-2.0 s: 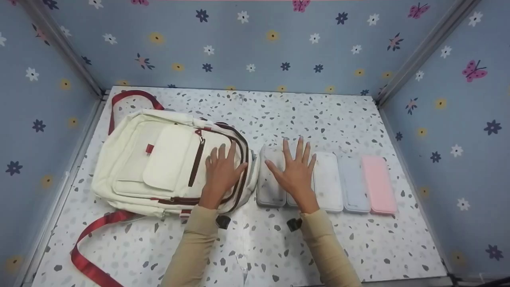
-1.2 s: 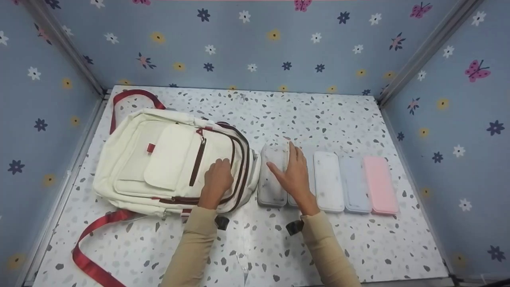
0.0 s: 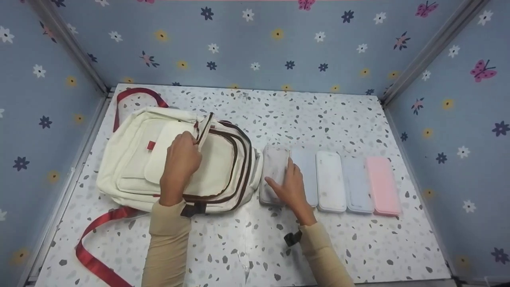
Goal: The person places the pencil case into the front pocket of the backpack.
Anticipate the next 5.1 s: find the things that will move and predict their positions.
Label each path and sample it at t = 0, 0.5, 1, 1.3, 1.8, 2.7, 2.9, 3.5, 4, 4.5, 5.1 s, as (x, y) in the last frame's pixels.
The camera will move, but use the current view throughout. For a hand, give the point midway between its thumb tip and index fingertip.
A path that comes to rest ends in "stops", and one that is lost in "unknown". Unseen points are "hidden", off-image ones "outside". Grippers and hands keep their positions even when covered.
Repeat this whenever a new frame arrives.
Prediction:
translucent grey pencil case: (275, 174) (275, 174) (275, 174) (275, 174) (274, 174) (274, 173) (274, 173) (277, 171) (279, 167) (278, 161) (270, 157)
left hand: (190, 142) (175, 138) (169, 137) stops
right hand: (272, 164) (271, 172) (270, 174) (270, 177) (268, 179) (261, 184) (262, 183) (272, 180) (279, 177) (280, 171) (271, 168)

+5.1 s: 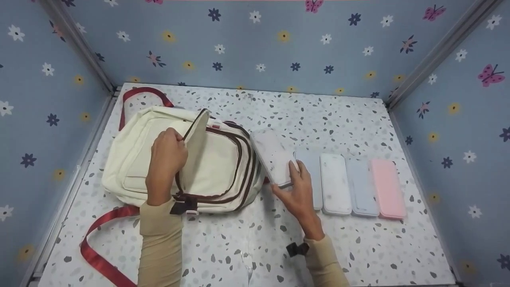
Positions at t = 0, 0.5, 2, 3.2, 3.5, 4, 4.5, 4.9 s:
translucent grey pencil case: (275, 159) (263, 157) (234, 165) (219, 155) (218, 154) (215, 152) stops
left hand: (176, 137) (177, 137) (174, 143) (178, 149) stops
right hand: (276, 169) (266, 168) (247, 169) (233, 156) (229, 155) (223, 153) stops

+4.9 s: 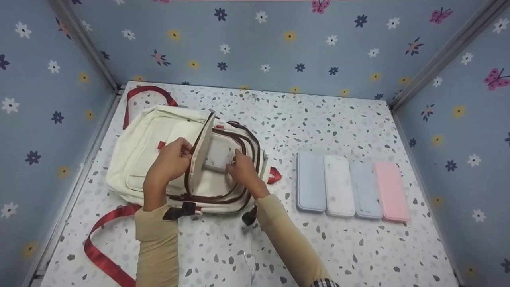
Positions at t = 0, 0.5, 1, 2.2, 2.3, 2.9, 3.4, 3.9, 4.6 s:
right hand: (226, 154) (219, 155) (213, 158) (239, 150) (244, 151) (265, 162) (287, 168) (304, 176) (307, 183)

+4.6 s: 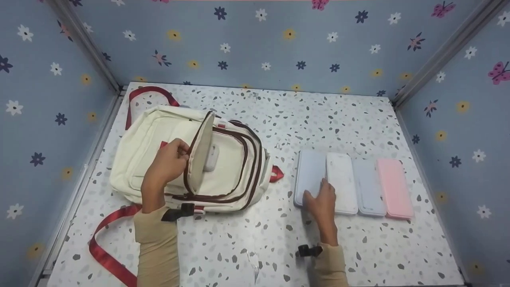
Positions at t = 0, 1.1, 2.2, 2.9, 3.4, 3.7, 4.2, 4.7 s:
light blue pencil case: (311, 178) (310, 175) (307, 165) (292, 162) (282, 163) (273, 167) (258, 175) (249, 182)
right hand: (309, 181) (303, 188) (304, 181) (295, 179) (287, 180) (280, 182) (268, 187) (260, 192)

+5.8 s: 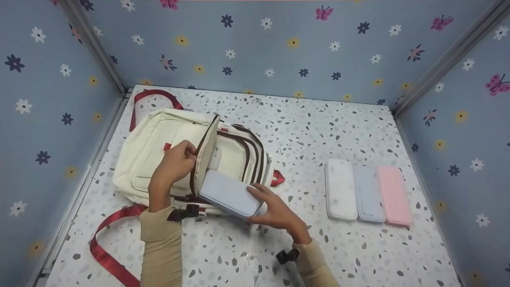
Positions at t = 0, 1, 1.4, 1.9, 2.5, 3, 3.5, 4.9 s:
light blue pencil case: (231, 194) (221, 183) (217, 180) (213, 176) (209, 176) stops
right hand: (242, 199) (234, 182) (227, 179) (217, 174) (211, 174) (214, 170) (221, 165) (257, 166)

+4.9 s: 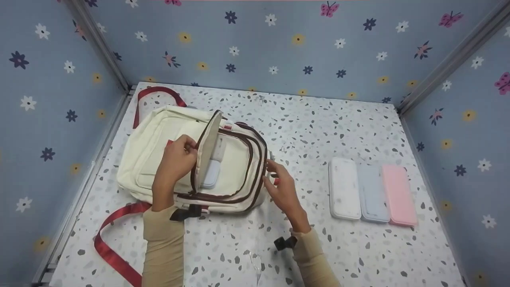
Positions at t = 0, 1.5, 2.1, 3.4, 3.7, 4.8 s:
right hand: (260, 164) (307, 169) (330, 188) (336, 202) (337, 202) (340, 195)

